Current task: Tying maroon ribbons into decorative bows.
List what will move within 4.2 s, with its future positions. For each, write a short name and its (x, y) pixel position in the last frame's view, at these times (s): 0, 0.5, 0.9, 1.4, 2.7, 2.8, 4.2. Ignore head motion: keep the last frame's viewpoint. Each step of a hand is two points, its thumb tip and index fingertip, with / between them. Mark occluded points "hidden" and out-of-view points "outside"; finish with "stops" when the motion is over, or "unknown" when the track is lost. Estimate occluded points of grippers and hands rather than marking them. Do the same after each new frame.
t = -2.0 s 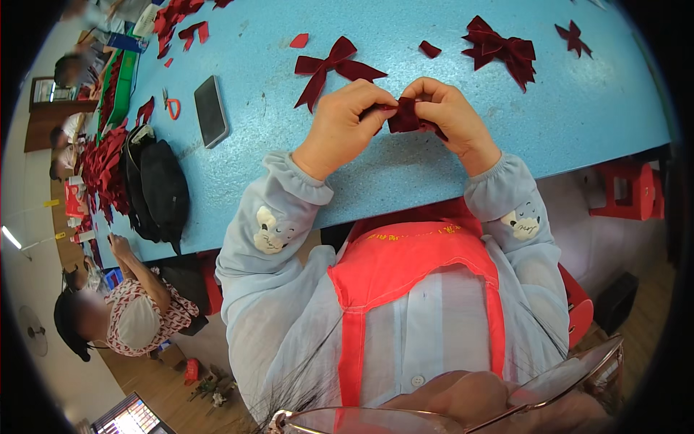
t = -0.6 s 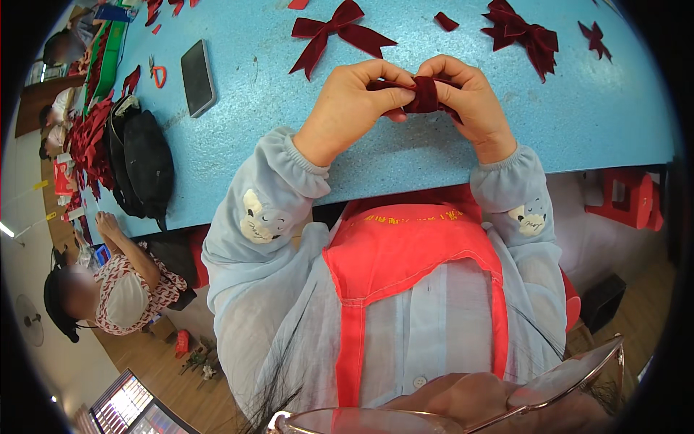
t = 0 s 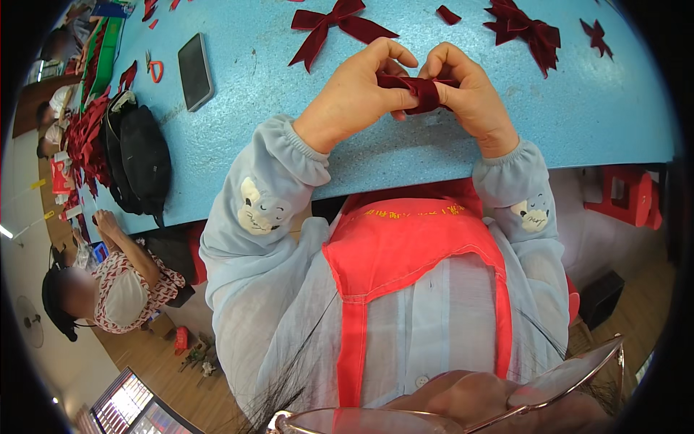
maroon velvet ribbon: (422, 95) (415, 82) (390, 86) (387, 75) (414, 74) (417, 74) (420, 61)
left hand: (419, 94)/(416, 73) (409, 81)/(409, 70) (388, 81)/(390, 71) (389, 75)/(384, 60) (419, 79)/(408, 59) (421, 81)/(410, 61) (414, 64)/(415, 48)
right hand: (425, 87)/(431, 75) (425, 80)/(439, 66) (414, 83)/(415, 80) (405, 79)/(401, 71) (425, 73)/(427, 70) (424, 78)/(427, 74) (433, 60)/(430, 58)

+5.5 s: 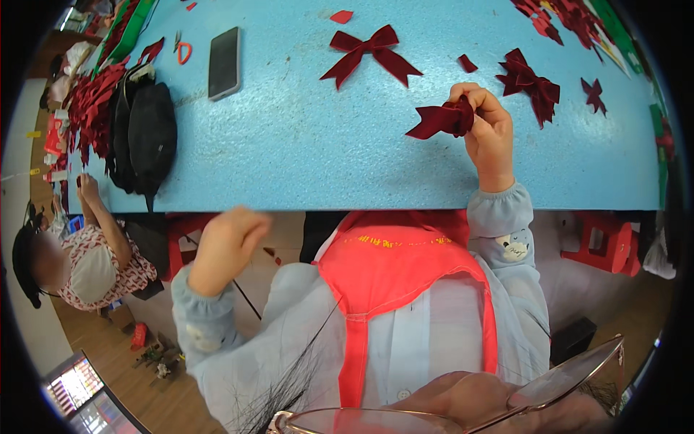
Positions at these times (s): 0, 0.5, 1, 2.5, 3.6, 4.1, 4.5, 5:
maroon velvet ribbon: (452, 118) (407, 122) (385, 107) (408, 99) (413, 82) (407, 73) (397, 69) (398, 71)
left hand: (270, 228)/(271, 217) (389, 141)/(385, 126) (376, 117)/(366, 105) (389, 95)/(390, 82) (401, 97)/(399, 81) (387, 76)/(393, 68) (383, 71)/(386, 67) (380, 74)/(382, 68)
right hand: (466, 113)/(469, 110) (424, 123)/(423, 121) (398, 103)/(397, 94) (430, 92)/(400, 83) (429, 76)/(412, 69) (419, 65)/(399, 58) (411, 67)/(385, 60) (409, 71)/(390, 63)

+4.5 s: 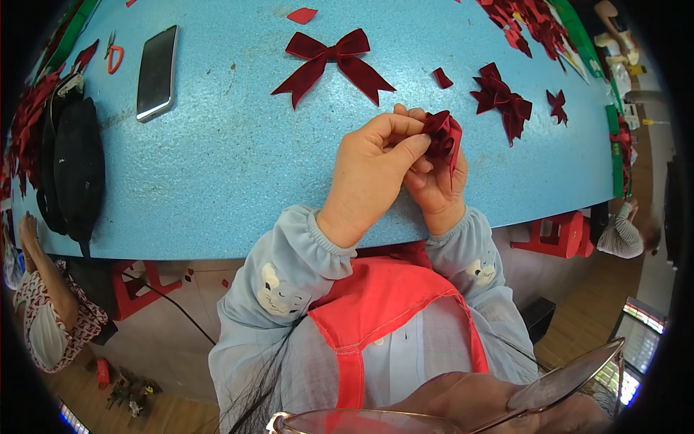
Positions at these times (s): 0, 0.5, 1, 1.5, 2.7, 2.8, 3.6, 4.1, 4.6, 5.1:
maroon velvet ribbon: (442, 137) (438, 135) (444, 144) (464, 179) (467, 179) (461, 175) (481, 173) (509, 208) (513, 259) (503, 243)
left hand: (425, 140)/(425, 128) (417, 142)/(422, 131) (421, 151)/(424, 133) (461, 179)/(464, 161) (442, 183)/(446, 171) (436, 178)/(440, 168) (474, 175)/(476, 170) (499, 198)/(495, 193) (494, 250)/(490, 248) (491, 237)/(487, 234)
right hand: (461, 134)/(421, 114) (448, 133)/(416, 113) (456, 143)/(426, 118) (476, 165)/(479, 166) (477, 169)/(473, 159) (473, 165)/(469, 155) (484, 156)/(481, 152) (524, 213)/(539, 210) (533, 263)/(545, 270) (522, 244)/(527, 241)

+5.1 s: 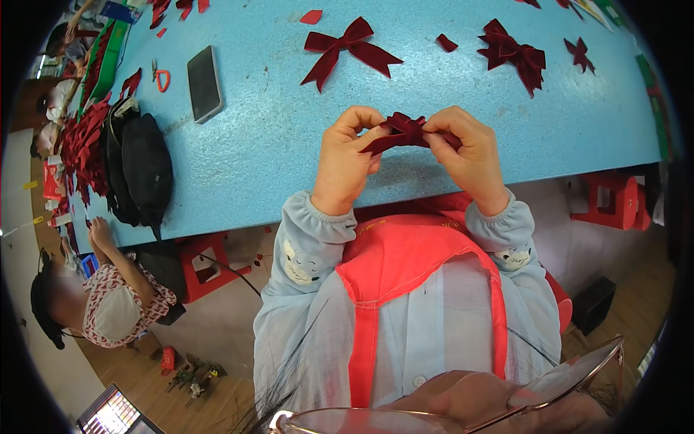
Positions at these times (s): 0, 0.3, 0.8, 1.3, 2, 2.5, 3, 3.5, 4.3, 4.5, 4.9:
maroon velvet ribbon: (407, 130) (413, 113) (434, 105) (435, 111) (421, 107) (427, 117) (435, 131) (444, 120) (438, 120) (437, 109) (450, 106)
left hand: (389, 125)/(386, 124) (402, 112)/(397, 111) (416, 111)/(411, 109) (420, 116)/(417, 108) (403, 108)/(399, 104) (419, 111)/(416, 111) (428, 120)/(425, 124) (446, 126)/(438, 122) (422, 106)/(420, 110) (416, 96)/(415, 99) (429, 93)/(429, 96)
right hand: (436, 133)/(434, 127) (434, 115)/(432, 111) (458, 104)/(457, 97) (451, 109)/(447, 105) (446, 104)/(443, 104) (446, 125)/(448, 120) (454, 134)/(455, 127) (462, 124)/(466, 120) (454, 116)/(455, 120) (458, 112)/(453, 112) (472, 107)/(468, 104)

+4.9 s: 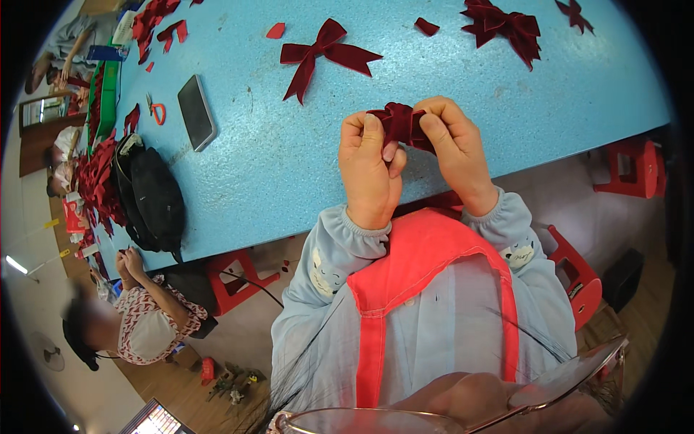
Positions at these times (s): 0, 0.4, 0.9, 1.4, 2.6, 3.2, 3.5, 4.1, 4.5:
maroon velvet ribbon: (399, 125) (410, 122) (418, 117) (441, 109) (470, 145) (483, 137) (465, 130) (456, 140) (443, 148)
left hand: (371, 116)/(373, 117) (381, 114)/(381, 114) (387, 112)/(386, 112) (411, 105)/(410, 106) (451, 139)/(447, 138) (458, 135)/(451, 128) (438, 129)/(432, 123) (413, 150)/(412, 140) (431, 168)/(430, 152)
right hand: (426, 120)/(422, 118) (438, 123)/(437, 119) (449, 118)/(445, 107) (457, 120)/(457, 104) (488, 139)/(489, 122) (493, 134)/(491, 115) (485, 126)/(485, 105) (477, 121)/(478, 107) (456, 121)/(446, 111)

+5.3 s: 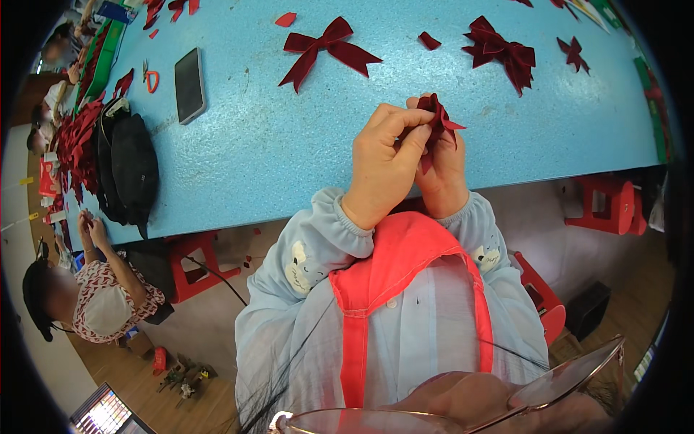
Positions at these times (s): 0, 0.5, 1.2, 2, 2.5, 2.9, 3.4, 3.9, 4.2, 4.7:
maroon velvet ribbon: (436, 123) (430, 128) (472, 127) (442, 114) (450, 121) (463, 125) (473, 130) (474, 140) (480, 146) (503, 161)
left hand: (426, 133)/(427, 121) (418, 142)/(418, 126) (451, 162)/(451, 159) (431, 129)/(435, 115) (441, 131)/(442, 121) (446, 127)/(447, 115) (456, 142)/(452, 122) (462, 137)/(478, 102) (470, 155)/(480, 113) (484, 156)/(498, 123)
right hand: (438, 104)/(426, 100) (445, 112)/(437, 104) (491, 110)/(486, 99) (439, 105)/(428, 107) (457, 102)/(450, 98) (483, 108)/(481, 100) (508, 126)/(511, 114) (499, 130)/(502, 115) (507, 135)/(508, 120) (525, 151)/(525, 134)

